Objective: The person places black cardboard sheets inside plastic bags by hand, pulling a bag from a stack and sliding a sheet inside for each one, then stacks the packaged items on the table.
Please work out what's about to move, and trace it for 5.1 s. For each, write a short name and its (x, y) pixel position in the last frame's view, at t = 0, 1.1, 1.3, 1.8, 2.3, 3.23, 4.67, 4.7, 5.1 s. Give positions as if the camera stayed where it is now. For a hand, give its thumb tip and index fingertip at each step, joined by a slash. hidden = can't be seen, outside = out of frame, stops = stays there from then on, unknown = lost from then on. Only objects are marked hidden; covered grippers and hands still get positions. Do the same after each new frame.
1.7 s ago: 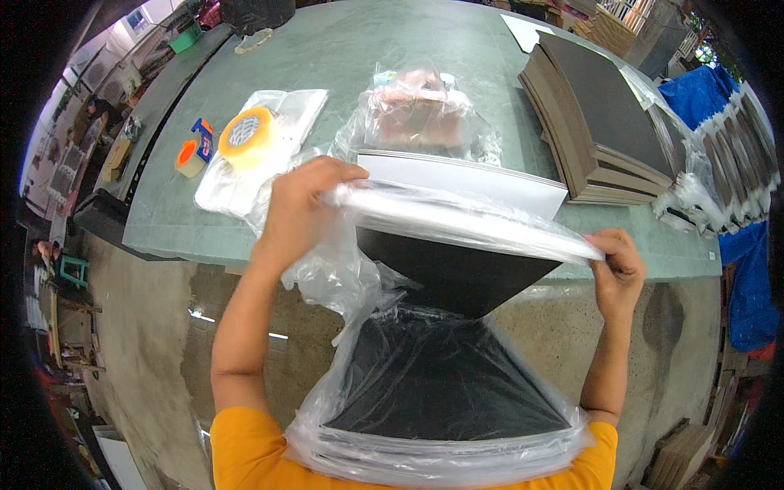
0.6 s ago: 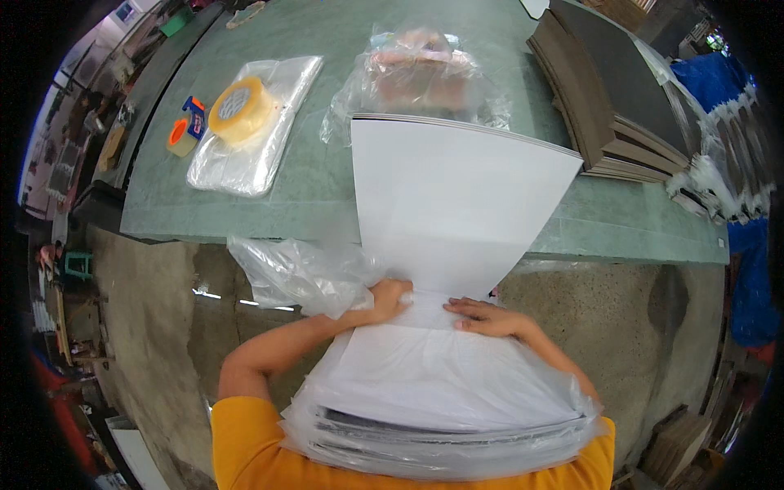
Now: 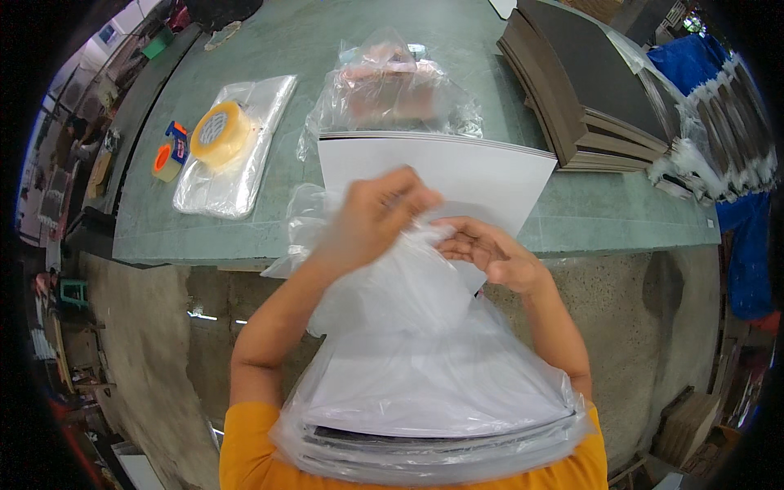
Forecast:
black and white cardboard sheet: (447, 196) (447, 196) (447, 196) (447, 196) (447, 196) (447, 196) (412, 240) (413, 242) (438, 300)
clear plastic bag: (410, 269) (556, 274) (590, 263) (470, 247) (409, 263) (415, 265) (416, 205) (417, 211) (437, 300)
clear plastic bag: (306, 239) (312, 284) (299, 287) (303, 253) (236, 234) (262, 251) (296, 262) (290, 264) (301, 299)
left hand: (422, 188)/(416, 203) (450, 314)/(457, 288) (410, 320)/(403, 308) (448, 248)/(438, 243) (308, 217)/(308, 206) (448, 272)/(437, 273) (317, 192)/(318, 155) (312, 203)/(319, 169) (352, 303)/(356, 301)
right hand: (462, 286)/(446, 262) (614, 227)/(604, 218) (648, 223)/(648, 218) (474, 231)/(464, 234) (496, 249)/(490, 259) (491, 247)/(468, 225) (574, 229)/(577, 194) (579, 240)/(578, 208) (482, 295)/(480, 291)

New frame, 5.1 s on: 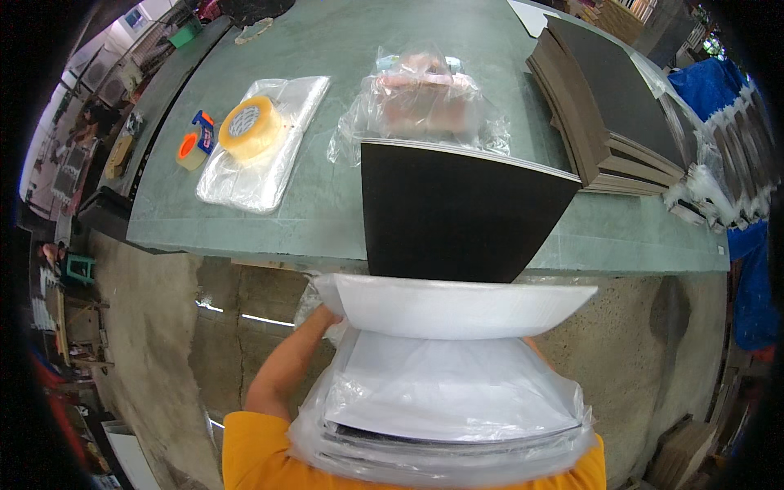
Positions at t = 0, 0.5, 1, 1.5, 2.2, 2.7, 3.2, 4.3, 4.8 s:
black and white cardboard sheet: (451, 309) (443, 384) (451, 371) stops
black and white cardboard sheet: (456, 218) (456, 218) (456, 218) (456, 218) (456, 218) (456, 218) (456, 218) (456, 218) (449, 238)
clear plastic bag: (451, 309) (443, 384) (451, 371) stops
clear plastic bag: hidden hidden (424, 275) (414, 330) (458, 292) (470, 293) (435, 238) (449, 289) (440, 195)
clear plastic bag: (316, 300) (358, 286) (323, 246) (324, 271) (334, 273) (328, 270) (342, 218) (327, 253) (323, 241)
left hand: (366, 307)/(370, 306) (430, 367)/(425, 355) (440, 169)/(446, 193) (455, 326)/(454, 320) (473, 258)/(460, 252) (466, 251)/(448, 246) (369, 220)/(359, 196) (363, 308)/(362, 297) (307, 158)/(319, 119)
right hand: (493, 308)/(491, 303) (466, 380)/(439, 363) (462, 319)/(452, 306) (477, 301)/(473, 297) (470, 318)/(467, 318) (509, 261)/(503, 266) (518, 298)/(511, 296) (530, 301)/(522, 290) (568, 217)/(559, 171)

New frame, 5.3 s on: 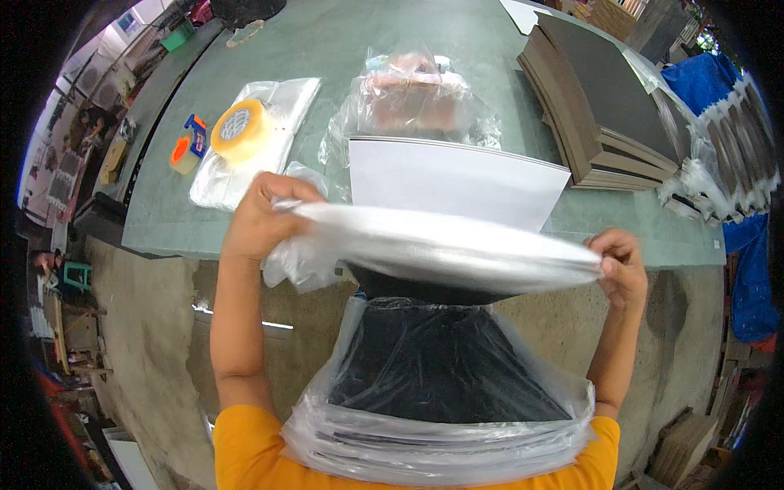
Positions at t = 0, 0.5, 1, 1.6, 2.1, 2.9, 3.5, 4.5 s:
black and white cardboard sheet: (447, 272) (448, 288) (441, 384) stops
clear plastic bag: (451, 247) (448, 288) (441, 384) stops
clear plastic bag: hidden hidden hidden (428, 267) (415, 243) (400, 300) (451, 222) (451, 244)
clear plastic bag: (300, 257) (312, 297) (368, 318) (316, 266) (293, 243) (312, 277) (344, 307) (306, 242)
left hand: (313, 234)/(330, 200) (347, 293)/(349, 277) (388, 313)/(392, 295) (378, 190)/(391, 189) (396, 207)/(406, 206) (393, 228)/(399, 263) (407, 258)/(397, 240) (442, 294)/(431, 272)
right hand: (593, 270)/(586, 250) (493, 328)/(490, 319) (457, 356)/(440, 339) (469, 314)/(461, 300) (477, 319)/(476, 294) (455, 324)/(428, 288) (559, 202)/(528, 217) (513, 296)/(509, 272)

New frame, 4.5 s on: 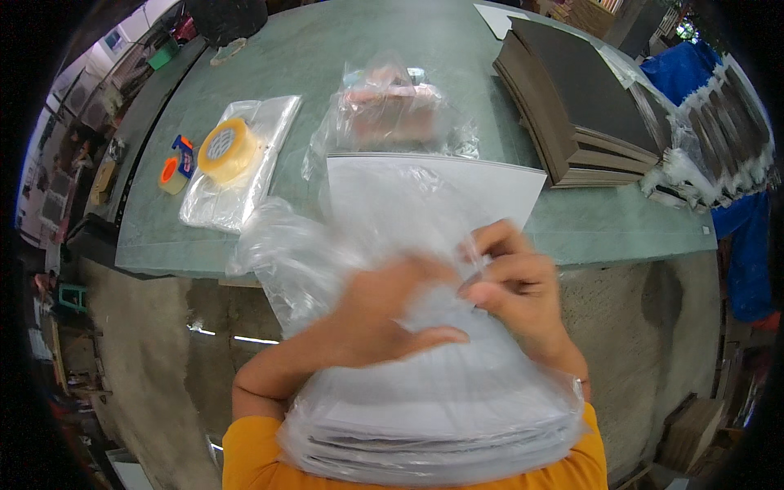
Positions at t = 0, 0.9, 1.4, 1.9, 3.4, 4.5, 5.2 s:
black and white cardboard sheet: (429, 220) (429, 220) (429, 220) (429, 220) (433, 291) (434, 380) (434, 380)
clear plastic bag: (423, 251) (454, 290) (476, 263) (434, 272) (434, 291) (434, 380) (434, 380)
clear plastic bag: (288, 257) (311, 296) (291, 299) (254, 264) (296, 301) (393, 271) (421, 271)
left hand: (418, 299)/(406, 279) (378, 341)/(374, 333) (363, 286)/(358, 271) (344, 305)/(339, 296) (336, 307)/(340, 300) (389, 232)/(385, 223) (387, 246)/(376, 241)
right hand: (484, 297)/(480, 274) (492, 317)/(494, 294) (580, 267)/(586, 265) (534, 284)/(534, 277) (483, 315)/(485, 309) (442, 322)/(433, 311) (472, 267)/(452, 243)

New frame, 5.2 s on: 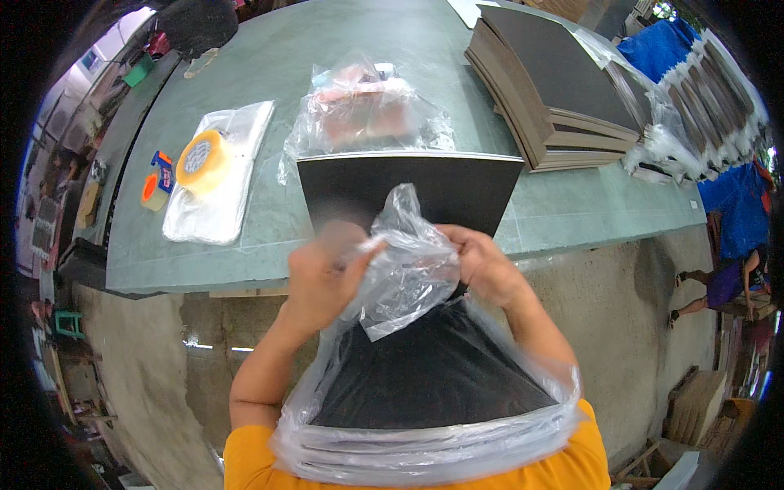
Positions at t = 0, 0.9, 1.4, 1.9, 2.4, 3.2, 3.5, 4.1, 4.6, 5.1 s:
black and white cardboard sheet: (410, 214) (410, 214) (410, 214) (410, 214) (410, 214) (410, 214) (405, 238) (424, 314) (412, 368) (420, 366)
clear plastic bag: (404, 267) (401, 256) (411, 229) (386, 269) (395, 301) (429, 237) (399, 206) (424, 314) (413, 369) (420, 366)
left hand: (367, 244)/(356, 239) (353, 252)/(340, 255) (423, 281)/(408, 278) (325, 261)/(326, 265) (381, 249)/(391, 260) (319, 277)/(310, 264) (282, 205)/(301, 151) (329, 311)/(341, 306) (336, 386)/(369, 382) (327, 78)/(316, 63)
right hand: (456, 259)/(435, 236) (461, 266)/(454, 256) (453, 255)/(451, 270) (462, 285)/(454, 283) (433, 336)/(421, 341) (532, 218)/(529, 190) (541, 205)/(523, 151) (484, 304)/(478, 300) (506, 364)/(472, 368) (435, 317)/(433, 312)

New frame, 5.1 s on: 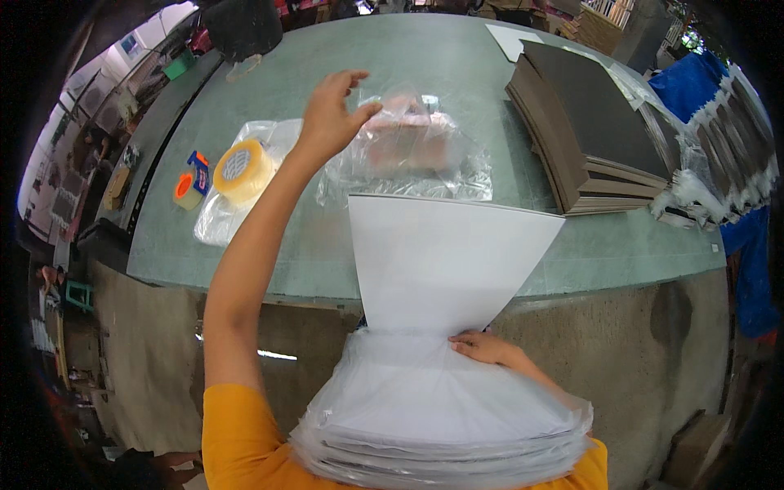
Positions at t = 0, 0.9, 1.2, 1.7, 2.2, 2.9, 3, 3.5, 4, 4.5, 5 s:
black and white cardboard sheet: (435, 392) (435, 411) stops
clear plastic bag: (435, 392) (435, 411) stops
clear plastic bag: (402, 118) (406, 279) (391, 274) (414, 297) (438, 291) (454, 294) (457, 292) (463, 290) (429, 296) (421, 290) (410, 271)
left hand: (378, 107)/(367, 91) (374, 229)/(373, 242) (342, 225)/(357, 232) (457, 326)/(448, 325) (342, 262)/(337, 266) (375, 267)/(422, 299) (389, 285)/(418, 304) (405, 295)/(415, 312) (357, 273)/(358, 274) (419, 285)/(405, 297) (371, 251)/(360, 249)
right hand: (456, 347)/(454, 341) (489, 288)/(474, 264) (458, 307)/(454, 299) (474, 295)/(475, 314) (513, 298)/(504, 290) (496, 282)/(469, 261) (505, 279)/(481, 256) (515, 275)/(493, 255) (489, 329)/(478, 314) (518, 273)/(491, 264) (453, 299)/(454, 311)

